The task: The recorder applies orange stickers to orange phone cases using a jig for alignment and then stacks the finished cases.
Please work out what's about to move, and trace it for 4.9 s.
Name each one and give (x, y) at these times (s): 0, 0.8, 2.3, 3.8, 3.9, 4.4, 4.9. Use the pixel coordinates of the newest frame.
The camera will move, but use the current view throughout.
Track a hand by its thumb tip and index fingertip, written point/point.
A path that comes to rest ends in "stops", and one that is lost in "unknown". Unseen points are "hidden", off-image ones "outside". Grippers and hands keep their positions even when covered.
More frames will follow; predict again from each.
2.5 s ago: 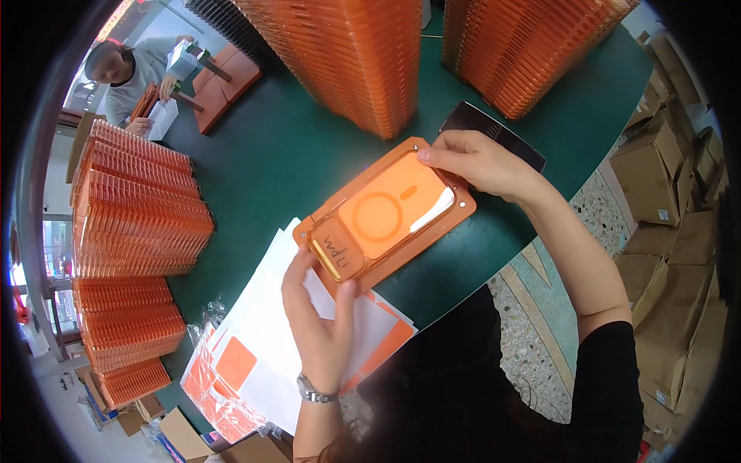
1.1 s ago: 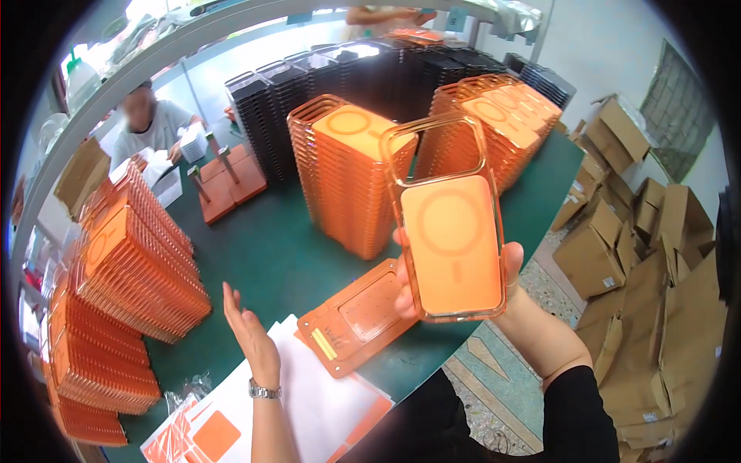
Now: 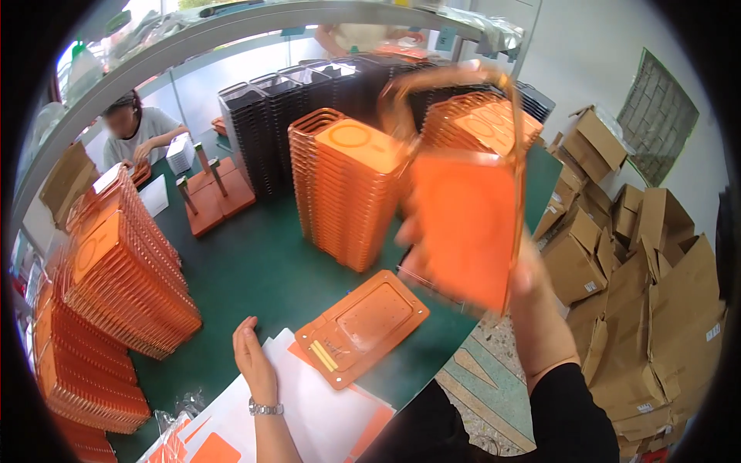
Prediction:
clear orange phone case: (460, 194) (346, 127) (295, 126) (278, 101) (274, 101) (278, 102) (264, 111)
tall stack of orange phone cases: (345, 194) (345, 194) (293, 180) (283, 160) (280, 159) (281, 160) (273, 164)
left hand: (244, 330)/(254, 321) (253, 326)/(262, 319) (251, 223)/(261, 230) (231, 111)/(231, 107) (228, 119)/(226, 116) (230, 114)/(219, 112) (209, 126)/(202, 118)
right hand: (527, 281)/(417, 198) (352, 168)/(383, 100) (352, 173)/(333, 205) (331, 88)/(308, 102) (324, 86)/(297, 100) (332, 90)/(305, 102) (320, 95)/(294, 100)

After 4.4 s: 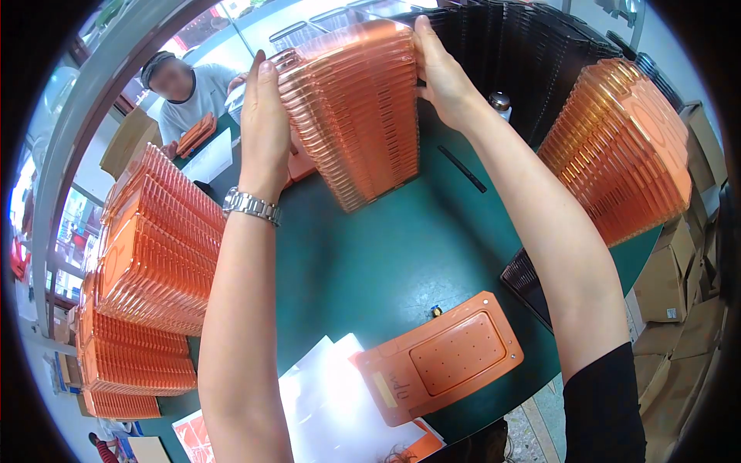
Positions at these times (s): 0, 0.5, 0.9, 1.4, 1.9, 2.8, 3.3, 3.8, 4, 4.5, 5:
clear orange phone case: (345, 38) (326, 51) stops
tall stack of orange phone cases: (357, 116) (346, 123) (353, 139) stops
orange sticker: (250, 445) (250, 445) (250, 445) (250, 445) (250, 445) (257, 441) (259, 440) (251, 443) (228, 440) (465, 354) (447, 361)
white sticker backing sheet: (324, 409) (324, 409) (324, 409) (324, 409) (324, 409) (336, 418) (332, 418) (330, 426) (331, 425) (336, 414) (320, 422)
left hand: (264, 63)/(261, 61) (237, 85)/(238, 72) (242, 120)/(275, 116) (306, 450)/(288, 426) outside outside/(348, 449) outside/(349, 451) outside/(348, 455) outside/(352, 448) outside/(330, 450) outside/(320, 460)
right hand: (425, 20)/(387, 37) (406, 25)/(369, 35) (446, 34)/(422, 38) (564, 335)/(518, 276) outside (293, 442)/(288, 439) (289, 437)/(286, 433) (276, 443)/(270, 441) (239, 421)/(232, 418) (489, 306)/(489, 302) (463, 326)/(458, 316)

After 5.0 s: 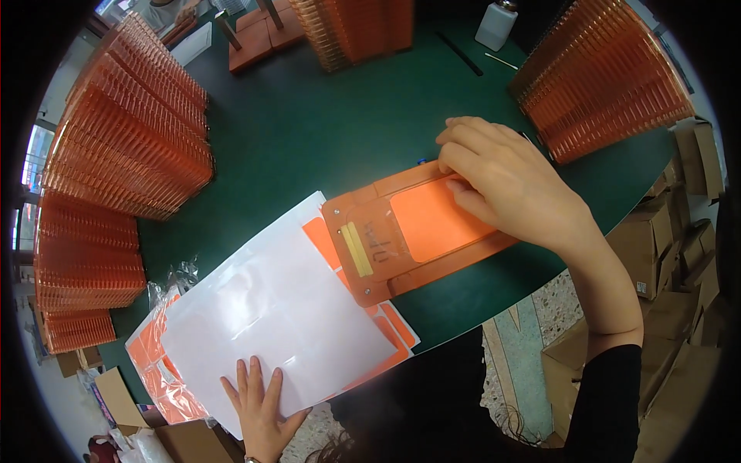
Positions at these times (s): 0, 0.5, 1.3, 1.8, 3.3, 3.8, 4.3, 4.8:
orange alignment jig: (417, 229) (417, 229) (417, 229) (422, 224) (431, 220) (431, 220) (439, 225) (439, 219)
clear orange phone case: (84, 111) (84, 111) (84, 111) (83, 119) (430, 213) (429, 216) (440, 221) (437, 215)
left hand: (302, 414)/(276, 370) (345, 372)/(333, 318) (234, 284)/(212, 231) (48, 186)/(48, 175) (380, 278)/(339, 196) (373, 277)/(334, 199) (403, 287)/(393, 199) (399, 275)/(394, 213)
right hand: (460, 180)/(456, 164) (464, 234)/(464, 212) (437, 233)/(457, 214) (501, 187)/(501, 190) (492, 158)/(486, 178) (495, 227)/(484, 154) (487, 256)/(471, 161) (492, 248)/(485, 148)

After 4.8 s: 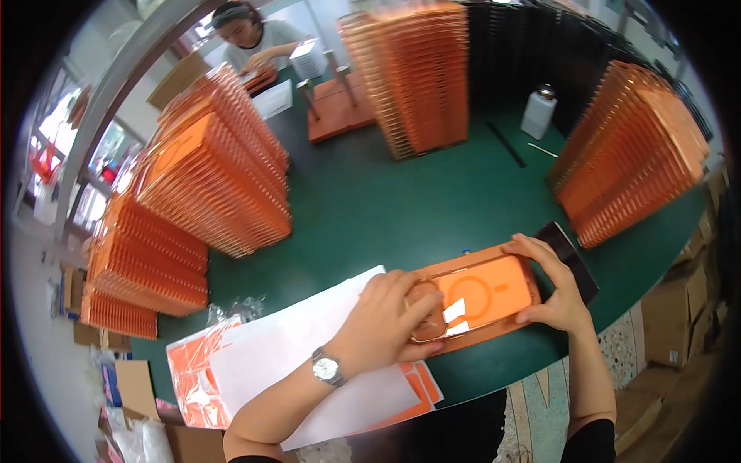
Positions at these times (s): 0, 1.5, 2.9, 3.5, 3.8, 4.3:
orange alignment jig: (469, 301) hidden (458, 303) (479, 273) (497, 239) (488, 244)
clear orange phone case: (469, 297) (456, 264) (432, 175) stops
white sticker backing sheet: (307, 365) (307, 365) (307, 365) (346, 417) (353, 461) (278, 416)
left hand: (432, 343)/(434, 294) (332, 266)/(407, 279) (381, 242)/(369, 197) outside/(334, 451) outside (293, 428)/(288, 416)

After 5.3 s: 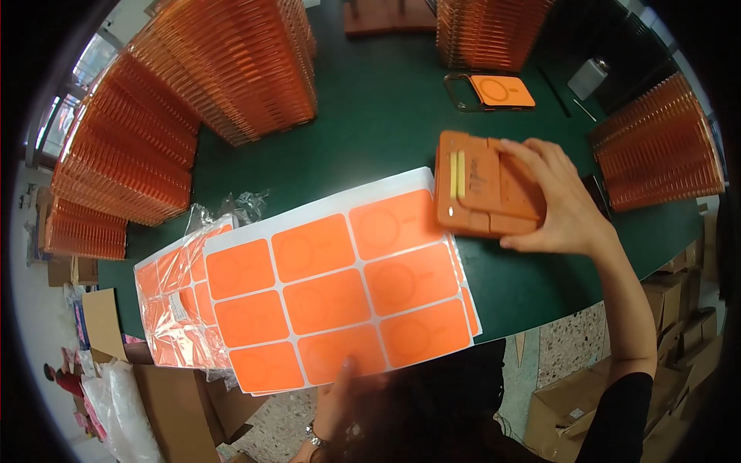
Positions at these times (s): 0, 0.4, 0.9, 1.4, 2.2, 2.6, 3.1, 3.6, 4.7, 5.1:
orange alignment jig: (500, 188) (390, 137) (369, 148) stops
pile of orange sticker sheets: (333, 292) (396, 339) (408, 296) (403, 295) (403, 289) (420, 282) (413, 285) stops
orange sticker: (426, 332) (474, 394) (505, 331) (496, 331) (498, 323) (494, 328) (495, 322) (495, 317) stops
left hand: (345, 357)/(362, 359) (391, 415)/(390, 397) (424, 354)/(457, 374) (385, 382)/(402, 375) (313, 371)/(324, 376) (269, 358)/(278, 374) (454, 364)/(460, 312) (460, 352)/(458, 306) (459, 354)/(459, 307) unknown
right hand: (514, 239)/(506, 145) (409, 176)/(381, 91) (413, 219)/(404, 111) (507, 357)/(491, 278) (505, 347)/(505, 284) (515, 324)/(520, 287) (494, 353)/(501, 330) (490, 351)/(495, 333) (489, 349)/(499, 333) (497, 354)/(501, 338)

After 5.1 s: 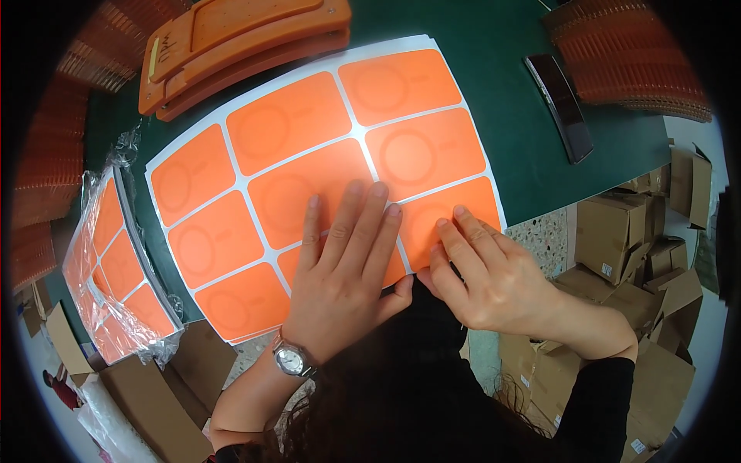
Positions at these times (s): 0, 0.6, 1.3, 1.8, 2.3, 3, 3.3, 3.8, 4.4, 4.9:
orange sticker: (449, 222) (447, 219) (442, 218) (473, 137) (257, 6) (246, 18) (257, 10) hidden hidden hidden
right hand: (451, 270)/(453, 248) (445, 273)/(445, 249) (455, 268)/(456, 252) (533, 137)/(529, 129) outside (237, 1)/outside outside outside outside (302, 44)/outside

